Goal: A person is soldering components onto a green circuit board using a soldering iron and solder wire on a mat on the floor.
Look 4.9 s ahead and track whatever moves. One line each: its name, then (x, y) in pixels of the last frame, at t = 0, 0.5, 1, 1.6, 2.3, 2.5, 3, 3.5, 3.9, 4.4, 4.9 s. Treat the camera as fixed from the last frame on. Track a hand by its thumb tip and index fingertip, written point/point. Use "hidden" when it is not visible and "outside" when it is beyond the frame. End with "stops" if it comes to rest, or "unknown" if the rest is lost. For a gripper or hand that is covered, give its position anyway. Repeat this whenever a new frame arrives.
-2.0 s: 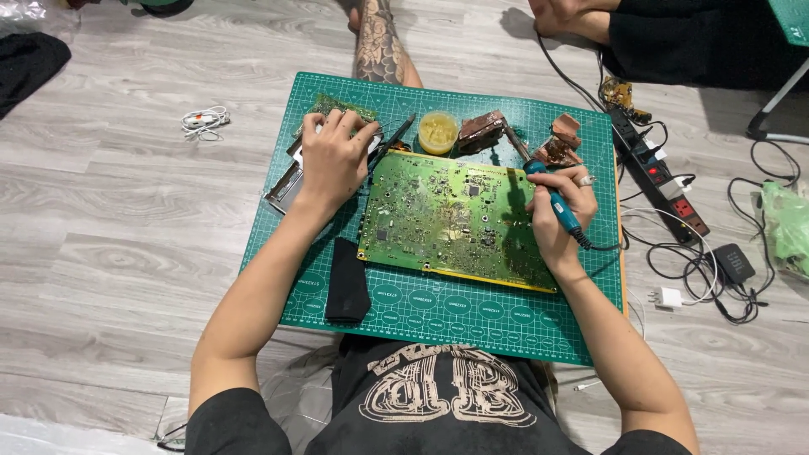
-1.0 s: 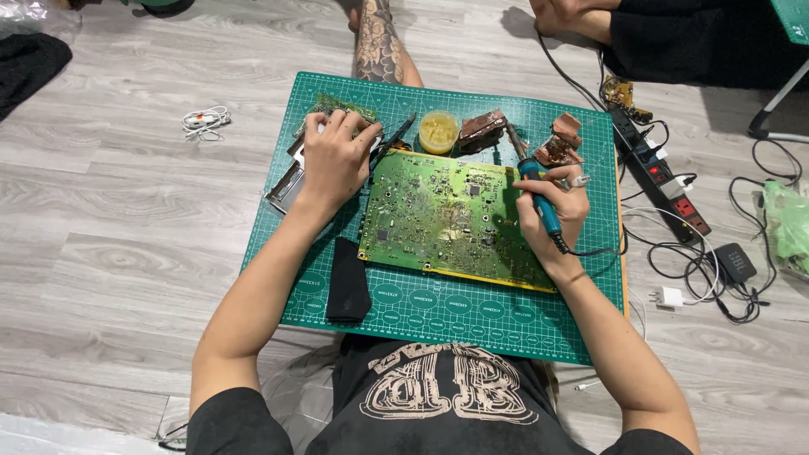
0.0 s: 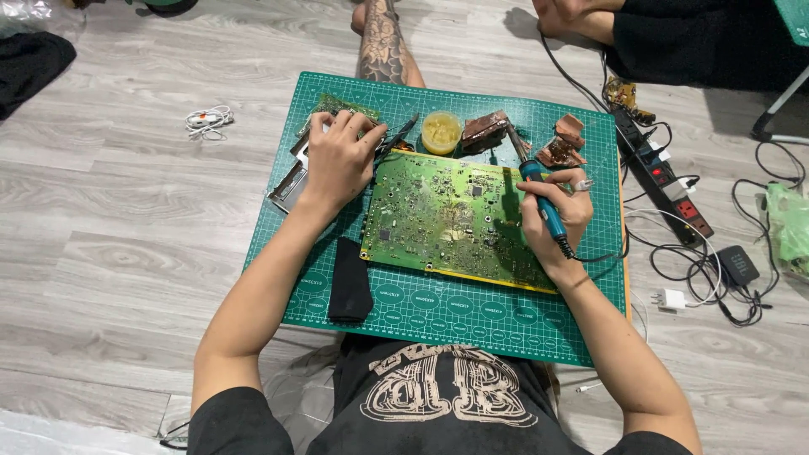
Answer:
teal soldering iron: (537, 187) (535, 186) (535, 189) (531, 190) (534, 188) (533, 187) (530, 188) (506, 200) (509, 199) (523, 193) (525, 194)
right hand: (532, 188)/(517, 186) (531, 190)/(514, 187) (530, 191)/(516, 190) (528, 184)/(520, 172) (531, 181)/(520, 183) (530, 182)/(518, 181) (527, 186)/(514, 186) (500, 200)/(489, 198) (507, 196)/(494, 195) (521, 188)/(508, 189) (524, 189)/(508, 189)

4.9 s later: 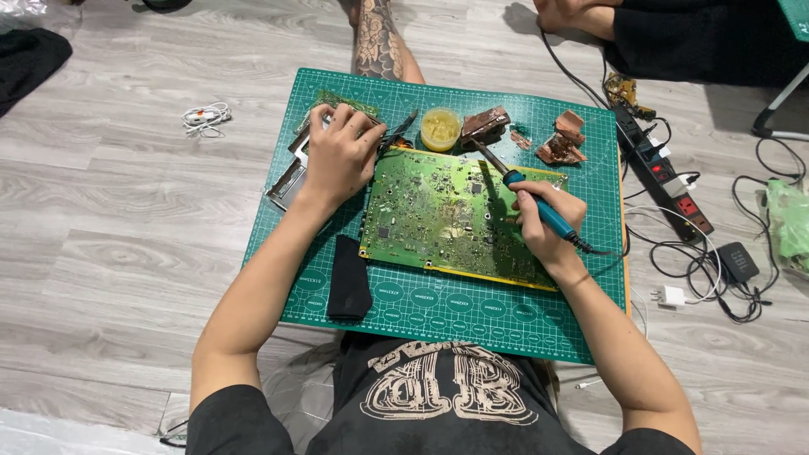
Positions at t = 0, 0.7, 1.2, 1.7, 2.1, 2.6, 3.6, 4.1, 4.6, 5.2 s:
teal soldering iron: (525, 192) (524, 189) (527, 188) (526, 188) (534, 187) (612, 180) (612, 179) (611, 178) (618, 176) (612, 180)
right hand: (524, 187)/(508, 187) (523, 186)/(510, 185) (524, 186)/(511, 182) (522, 185)/(510, 184) (530, 184)/(519, 183) (612, 172)/(596, 170) (616, 170)/(599, 168) (613, 169)/(597, 167) (623, 169)/(606, 166) (611, 169)/(595, 169)

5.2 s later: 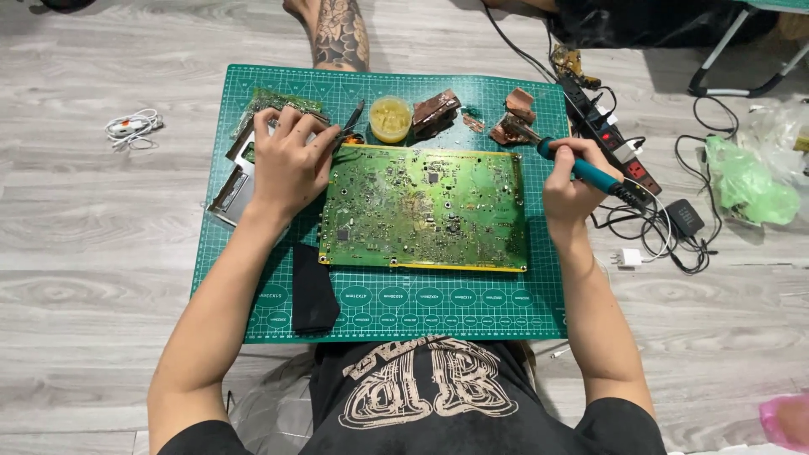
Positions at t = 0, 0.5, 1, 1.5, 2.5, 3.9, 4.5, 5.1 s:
teal soldering iron: (565, 158) (568, 159) (572, 159) (568, 160) (569, 158) (510, 157) (525, 125) (501, 136)
right hand: (563, 146)/(548, 147) (568, 150)/(553, 149) (575, 149)/(557, 149) (571, 151)/(554, 151) (571, 149)/(554, 149) (504, 159)/(495, 152) (536, 113)/(519, 112) (504, 127)/(494, 127)

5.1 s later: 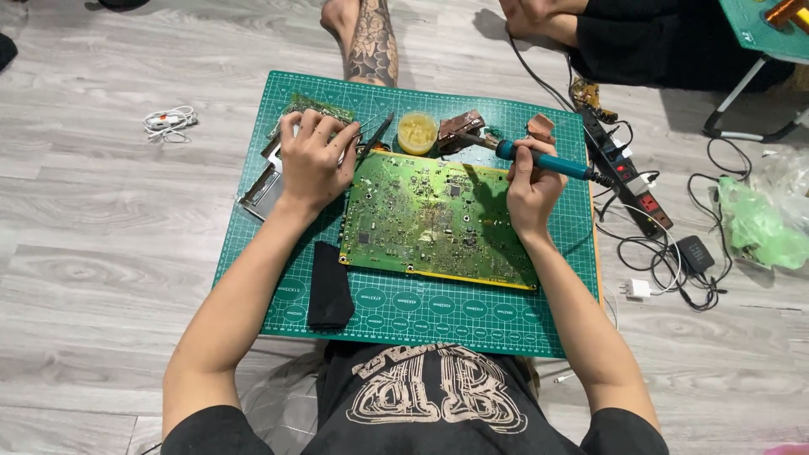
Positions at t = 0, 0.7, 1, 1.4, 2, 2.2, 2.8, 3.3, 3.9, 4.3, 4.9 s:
teal soldering iron: (522, 154) (531, 150) (530, 151) (516, 154) (548, 148) (550, 148) (552, 150) (551, 158) (526, 152) stops
black curved tweezers: (358, 142) (360, 142) (362, 142) (374, 137) (405, 134) (406, 134) (408, 132) (430, 127) stops
left hand: (354, 132)/(358, 126) (355, 135)/(359, 129) (355, 135)/(361, 130) (361, 136)/(371, 133) (392, 135)/(396, 131) (393, 134)/(400, 133) (395, 132)/(404, 131) (427, 126)/(430, 124) (423, 131)/(431, 128) (417, 133)/(430, 128) (414, 132)/(428, 127)
right hand: (525, 146)/(515, 145) (529, 140)/(522, 139) (529, 142)/(522, 139) (519, 153)/(509, 143) (556, 145)/(546, 134) (557, 145)/(548, 134) (560, 145)/(550, 135) (565, 150)/(550, 144) (531, 147)/(522, 140) (536, 146)/(524, 141) (539, 145)/(525, 140)

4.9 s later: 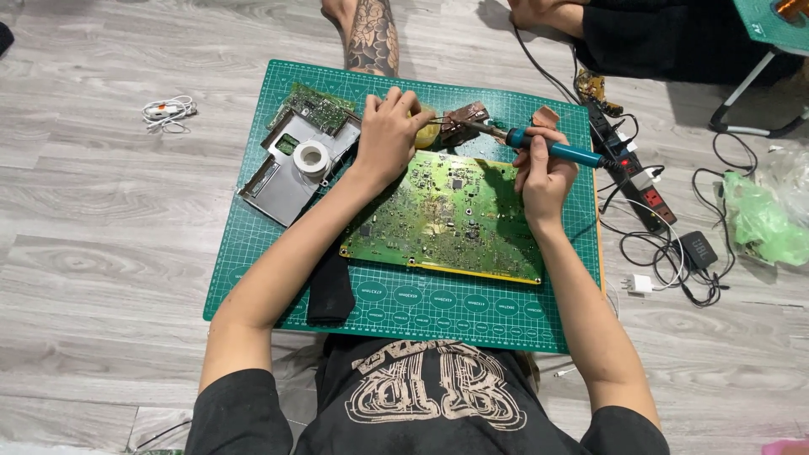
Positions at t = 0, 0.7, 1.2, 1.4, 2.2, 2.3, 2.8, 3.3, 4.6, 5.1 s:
black curved tweezers: (432, 119) (432, 116) (392, 113) (387, 126) (377, 120) stops
left hand: (415, 123)/(429, 117) (414, 121)/(428, 114) (386, 116)/(390, 114) (381, 130)/(385, 127) (371, 123)/(376, 115) stops

